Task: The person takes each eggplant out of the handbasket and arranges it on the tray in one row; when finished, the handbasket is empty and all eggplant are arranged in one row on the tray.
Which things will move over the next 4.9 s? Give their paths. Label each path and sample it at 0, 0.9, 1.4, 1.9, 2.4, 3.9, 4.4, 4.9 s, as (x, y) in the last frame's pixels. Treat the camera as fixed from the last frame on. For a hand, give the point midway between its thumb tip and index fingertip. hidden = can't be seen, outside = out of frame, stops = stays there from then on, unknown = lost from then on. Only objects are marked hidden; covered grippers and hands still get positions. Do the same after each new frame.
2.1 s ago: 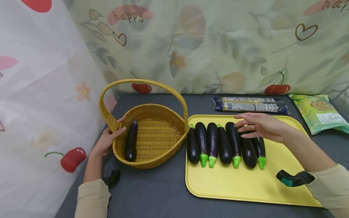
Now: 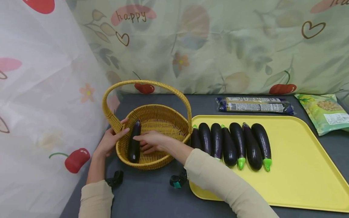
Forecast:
dark purple eggplant: (135, 142) (135, 142) (141, 135) (151, 132) (166, 141) (256, 146) (279, 142) hidden
right hand: (139, 136) (132, 137) (139, 130) (151, 125) (168, 132) (252, 138) (277, 135) unknown

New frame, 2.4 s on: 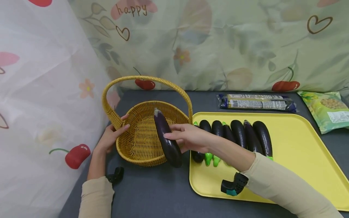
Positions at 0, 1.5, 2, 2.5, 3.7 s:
dark purple eggplant: (167, 138) (258, 145) (281, 140) hidden (279, 148)
right hand: (168, 129) (254, 136) (279, 133) unknown

